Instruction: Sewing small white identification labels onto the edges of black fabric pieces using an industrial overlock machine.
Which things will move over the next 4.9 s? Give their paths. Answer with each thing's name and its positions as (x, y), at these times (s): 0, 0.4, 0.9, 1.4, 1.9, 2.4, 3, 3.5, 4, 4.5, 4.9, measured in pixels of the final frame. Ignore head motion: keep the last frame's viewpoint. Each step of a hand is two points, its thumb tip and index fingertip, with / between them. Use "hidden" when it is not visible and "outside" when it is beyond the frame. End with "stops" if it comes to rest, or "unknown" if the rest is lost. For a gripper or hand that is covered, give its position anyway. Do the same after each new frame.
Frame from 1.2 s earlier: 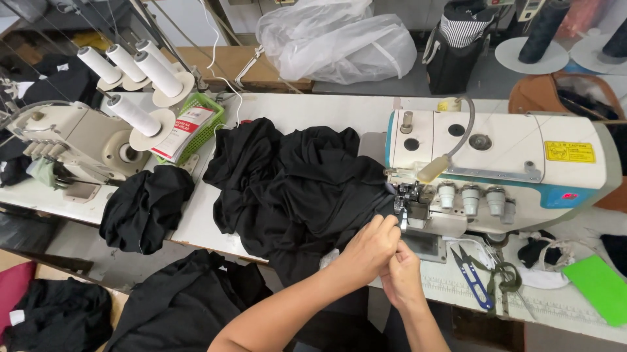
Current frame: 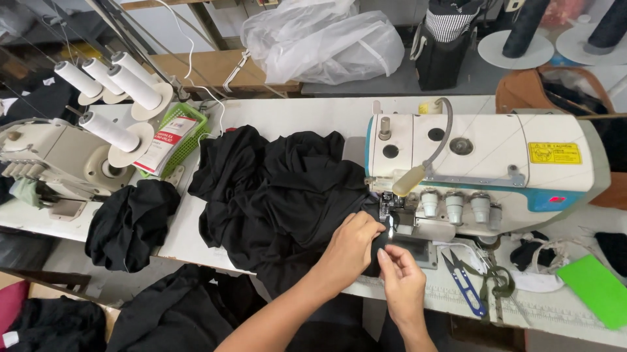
black fabric garment: (292, 210) (290, 204) (290, 202) (291, 200) (295, 199) (296, 199) (299, 200) (301, 199) (300, 200) (291, 201) (286, 204)
left hand: (370, 233)/(381, 229) (379, 230)/(377, 234) (377, 234)/(375, 238) (382, 229)/(382, 231) (380, 226)/(383, 231) (383, 228)/(382, 231) (387, 233)/(388, 230) (381, 234)/(391, 224) (377, 234)/(390, 225) stops
right hand: (381, 254)/(381, 249) (383, 249)/(382, 246) (383, 247)/(383, 244) (383, 245)/(384, 242) (381, 248)/(386, 239) (382, 252)/(387, 242) (384, 253)/(386, 244) (387, 253)/(390, 245) (387, 258)/(392, 249) (387, 255)/(393, 248) (394, 237)/(395, 233)

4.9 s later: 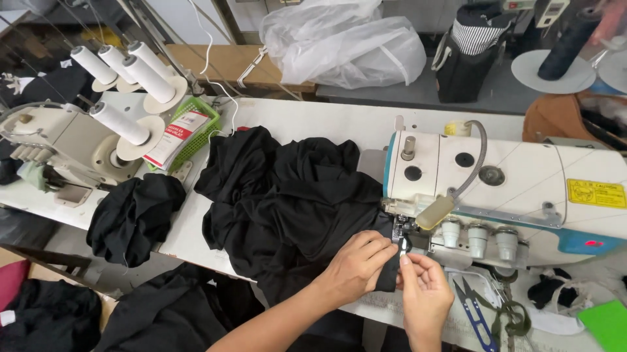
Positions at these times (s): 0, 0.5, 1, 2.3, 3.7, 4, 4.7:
left hand: (387, 257)/(395, 247) (380, 249)/(385, 249) (383, 243)/(386, 241) (382, 236)/(385, 238) (382, 234)/(384, 239) (385, 234)/(385, 234) (387, 236)/(390, 236)
right hand: (405, 260)/(406, 256) (401, 247)/(404, 252) (401, 247)/(405, 253) (405, 242)/(407, 248) unknown

